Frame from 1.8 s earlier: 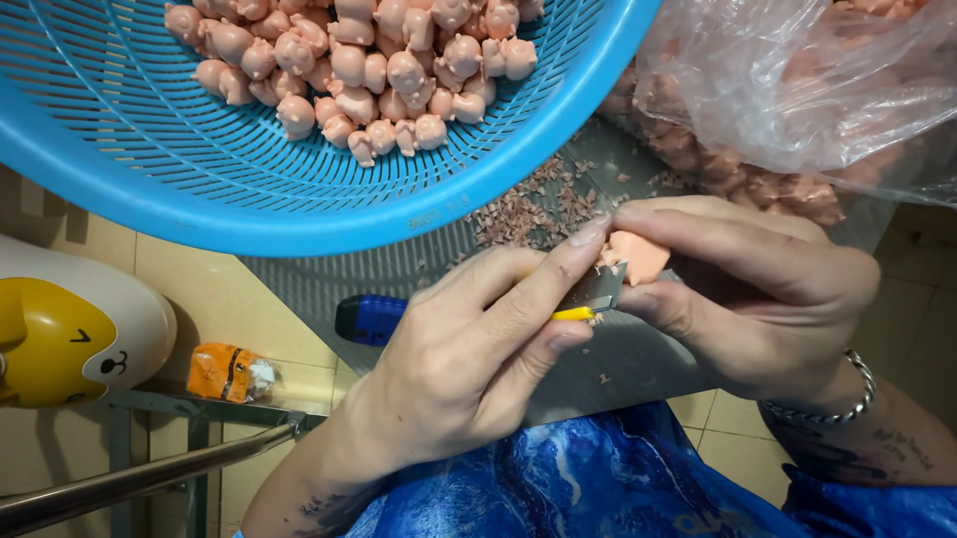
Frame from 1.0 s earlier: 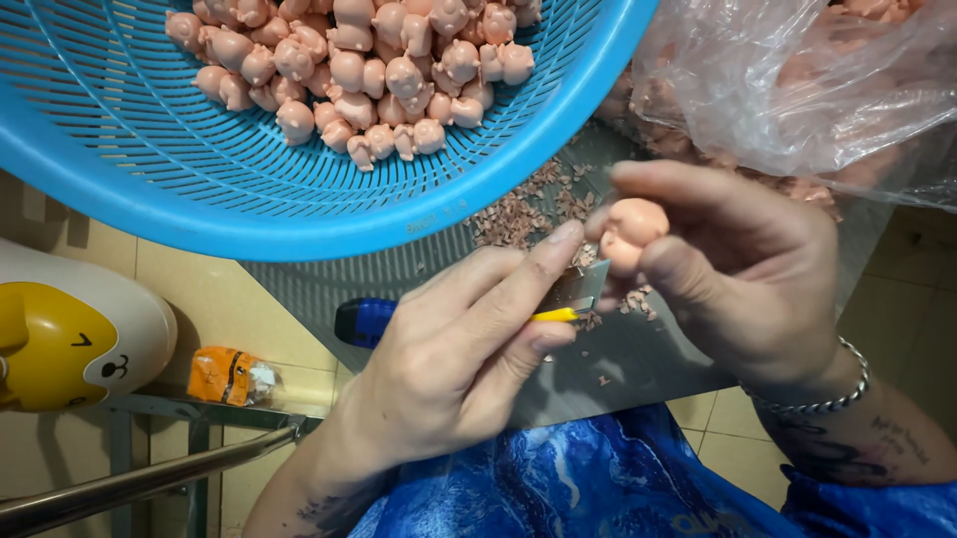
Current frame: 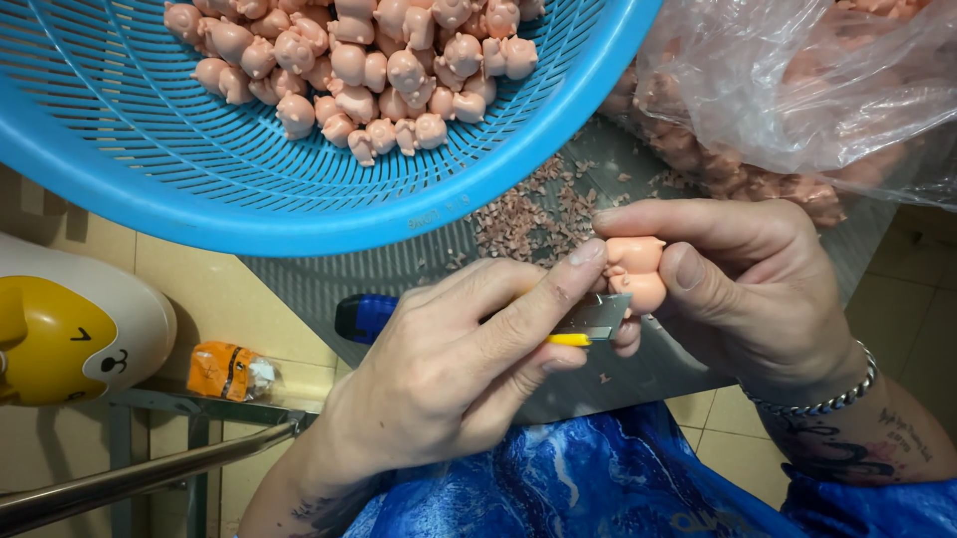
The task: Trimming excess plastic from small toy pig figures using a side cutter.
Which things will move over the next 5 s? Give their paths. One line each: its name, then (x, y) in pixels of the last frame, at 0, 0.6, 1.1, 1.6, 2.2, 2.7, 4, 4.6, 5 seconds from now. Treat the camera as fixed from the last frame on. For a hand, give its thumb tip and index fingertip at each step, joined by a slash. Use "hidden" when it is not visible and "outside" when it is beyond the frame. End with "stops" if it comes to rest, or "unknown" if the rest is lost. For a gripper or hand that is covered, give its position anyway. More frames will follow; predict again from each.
yellow utility knife: (571, 329) (570, 332) (566, 335) (560, 333) (527, 294) (533, 309) (448, 241) stops
pink toy pig figure: (636, 272) (632, 282) (633, 287) (628, 289) outside hidden hidden hidden hidden
clear plastic bag of toy pigs: (785, 97) (785, 97) (785, 97) (785, 97) (785, 97) (785, 97) (824, 94) (898, 108) (821, 93)
left hand: (580, 351)/(595, 257) (571, 355)/(597, 259) (565, 361)/(600, 270) (558, 357)/(595, 272) (543, 325)/(554, 258) (559, 351)/(576, 279) (602, 115)/(646, 86) (808, 168)/(726, 33) (671, 138)/(645, 186)
right hand: (673, 267)/(615, 221) (662, 280)/(618, 230) (661, 285)/(611, 239) (655, 288)/(611, 238) (678, 65)/outside (821, 30)/(819, 42) unknown

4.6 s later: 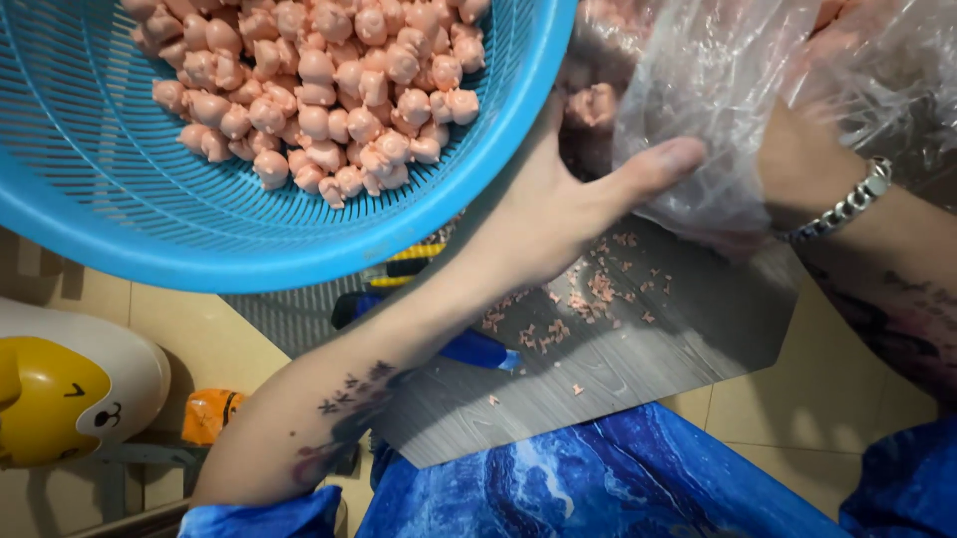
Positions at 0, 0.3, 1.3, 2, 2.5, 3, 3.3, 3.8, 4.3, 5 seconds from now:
clear plastic bag of toy pigs: (718, 112) (699, 112) (733, 118) (733, 118) (711, 120) (691, 118) (694, 117) (693, 102) (681, 133) (730, 138)
handful of pink toy pigs: hidden hidden (579, 204) (591, 241) (591, 241) (591, 241) (591, 241) (591, 241) (591, 241) hidden
handful of pink toy pigs: hidden hidden hidden hidden hidden hidden hidden hidden (711, 29) (540, 196)
left hand: (672, 163)/(612, 74) (594, 158)/(579, 198) (467, 276)/(477, 237) (513, 265)/(535, 237) (623, 135)/(630, 138) (615, 106)/(663, 165) (620, 78)/(671, 138) (636, 102)/(638, 96) (568, 156)/(570, 83) (487, 253)/(485, 209)

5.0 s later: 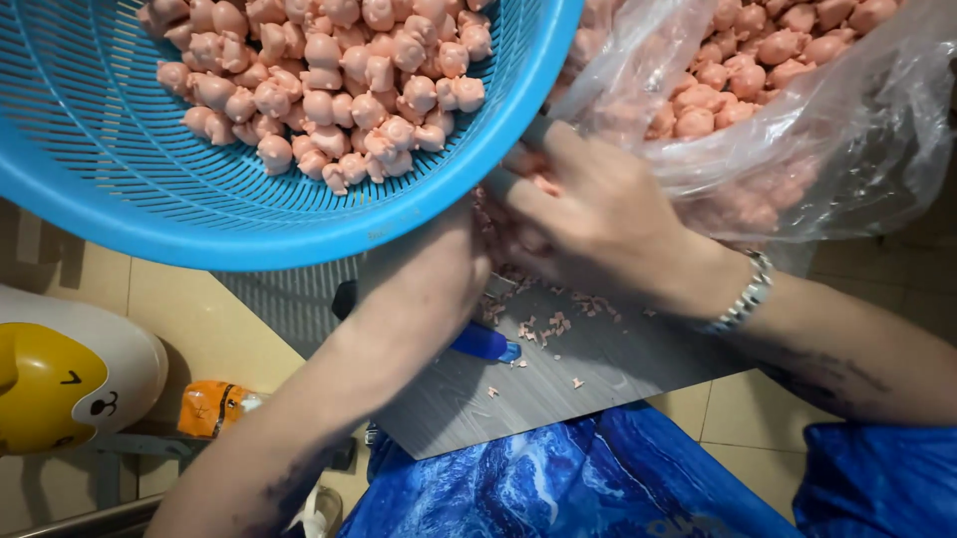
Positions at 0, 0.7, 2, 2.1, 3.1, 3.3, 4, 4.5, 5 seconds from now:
yellow utility knife: (409, 244) (409, 244) (409, 244) (409, 244) (409, 244) (409, 244) (409, 244) (455, 276) (496, 325)
clear plastic bag of toy pigs: (755, 112) (755, 112) (700, 108) (700, 108) (686, 122) (748, 50) (748, 50) (707, 107) (722, 101)
handful of pink toy pigs: (538, 187) (522, 200) (522, 200) (522, 200) (522, 200) (522, 200) hidden hidden hidden
handful of pink toy pigs: hidden hidden hidden hidden (766, 81) (667, 163) (546, 213) stops
left hand: (484, 244)/(482, 200) (705, 273)/(674, 240) (680, 215)/(698, 236) (678, 211)/(695, 235) (661, 209)/(671, 249) (617, 309)/(620, 337) (442, 304)/(460, 259) (444, 295)/(459, 254) (490, 345)/(504, 279)
right hand: (510, 214)/(503, 170) (761, 120)/(740, 67) (694, 205)/(690, 145) (705, 204)/(698, 146) (701, 137)/(720, 75) (654, 194)/(636, 141) (546, 216)/(532, 176) (756, 70)/(730, 71) (775, 235)/(767, 248)

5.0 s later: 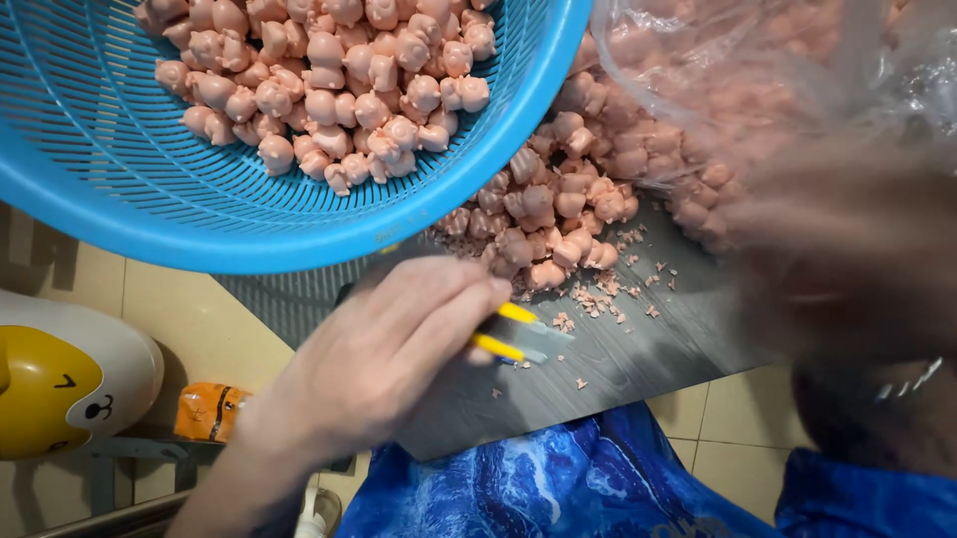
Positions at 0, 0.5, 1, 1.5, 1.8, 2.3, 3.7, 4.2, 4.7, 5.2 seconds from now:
yellow utility knife: (493, 326) (444, 287) (482, 266) (460, 256) (461, 257) (469, 259) (482, 249) (484, 248) (494, 245) (504, 250)
pink toy pig figure: hidden hidden (580, 235) (586, 253) (587, 257) (591, 267) (593, 250) (592, 253) (587, 263) (587, 265)
left hand: (486, 343)/(500, 277) (493, 317)/(494, 250) (535, 316)/(525, 240) (542, 319)/(531, 240) (545, 322)/(536, 244) (546, 326)/(544, 249) (548, 321)/(548, 243) (546, 320)/(549, 245) (539, 327)/(543, 245) (538, 326)/(549, 246)
right hand: (769, 230)/(760, 243) (594, 159)/(549, 114) (586, 278)/(576, 209) (579, 304)/(591, 224) (578, 306)/(593, 229) (583, 314)/(594, 239) (605, 297)/(583, 205) (604, 298)/(578, 208) (599, 306)/(573, 217) (595, 303)/(569, 219)

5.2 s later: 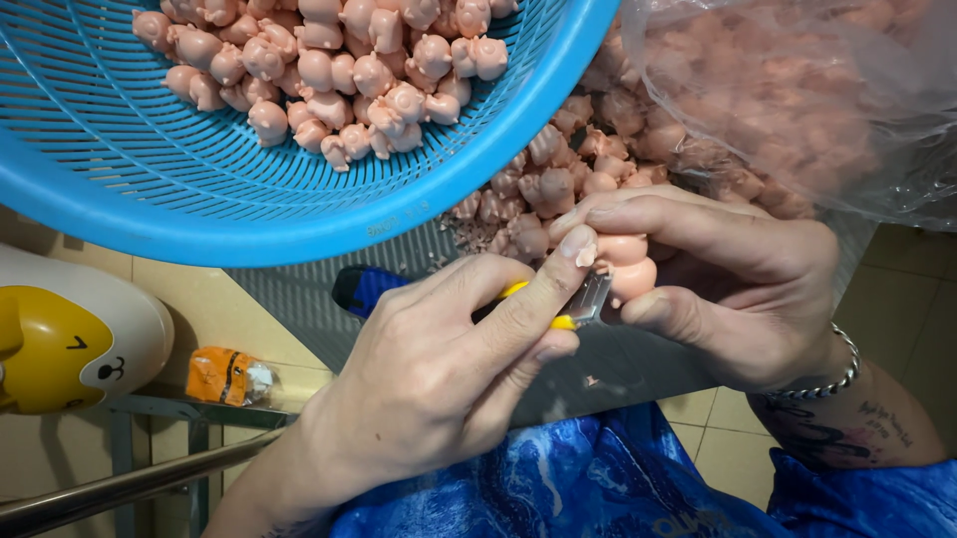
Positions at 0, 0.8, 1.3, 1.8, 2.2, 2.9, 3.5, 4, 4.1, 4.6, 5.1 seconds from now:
yellow utility knife: (556, 311) (542, 318) (541, 322) (539, 318) (527, 330) (489, 315) (529, 327) (527, 323) (528, 320) (528, 304) (530, 322)
pink toy pig figure: (624, 266) (611, 266) (611, 267) (613, 268) (624, 241) hidden hidden hidden hidden hidden hidden
pink toy pig figure: hidden hidden hidden hidden hidden hidden (614, 258) (626, 269) (625, 272) (626, 279) (641, 261)
left hand: (563, 338)/(585, 250) (554, 344)/(563, 247) (556, 348)/(566, 251) (557, 346)/(571, 250) (544, 360)/(536, 247) (506, 343)/(517, 262) (575, 361)/(556, 261) (565, 351)/(570, 281) (565, 351)/(571, 281) (570, 330)/(576, 256) (577, 348)/(583, 266)
right hand: (629, 312)/(606, 210) (624, 314)/(592, 212) (622, 315)/(590, 212) (622, 312)/(594, 213) (636, 289)/(604, 186) (567, 211)/(556, 154) (625, 313)/(627, 222) (618, 324)/(636, 243) (617, 326)/(633, 245) (607, 322)/(632, 242) (657, 322)/(634, 201)

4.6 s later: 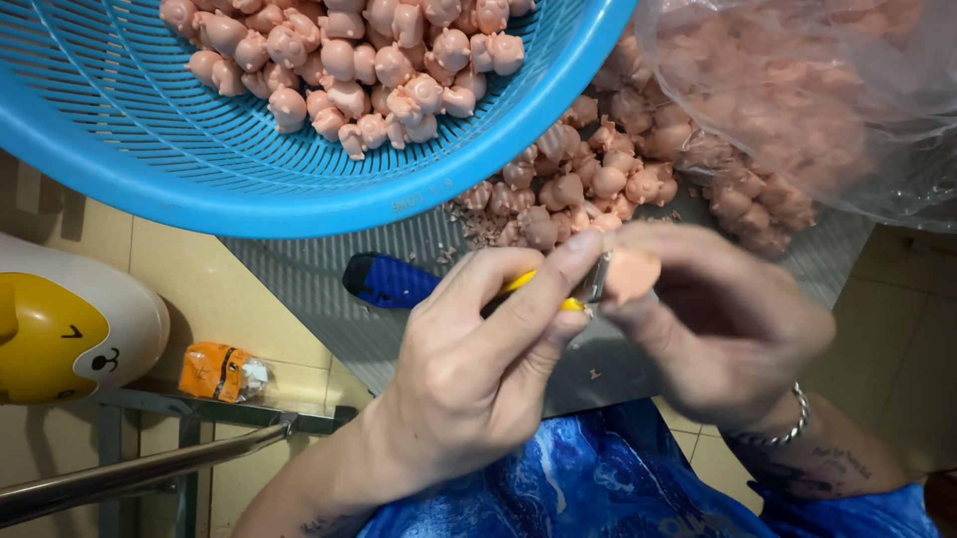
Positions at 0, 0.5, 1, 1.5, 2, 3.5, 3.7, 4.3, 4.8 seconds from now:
yellow utility knife: (541, 293) (543, 310) (538, 314) (540, 315) (537, 313) (490, 292) (501, 298) (531, 314) (534, 318)
pink toy pig figure: (630, 275) (645, 258) (639, 266) (634, 267) (626, 265) hidden hidden hidden hidden
pink toy pig figure: hidden hidden hidden hidden hidden hidden (591, 242) (634, 277) (638, 282)
left hand: (580, 319)/(589, 247) (585, 337)/(595, 257) (578, 343)/(596, 253) (575, 345)/(592, 264) (572, 341)/(591, 262) (510, 319)/(507, 221) (520, 328)/(519, 233) (574, 344)/(581, 264) (576, 343)/(585, 267)
right hand: (611, 315)/(636, 240) (659, 313)/(638, 203) (654, 315)/(635, 209) (645, 316)/(634, 214) (639, 318)/(630, 221) (614, 267)/(581, 215) (602, 275)/(590, 216) (607, 323)/(633, 240) (611, 321)/(638, 254)

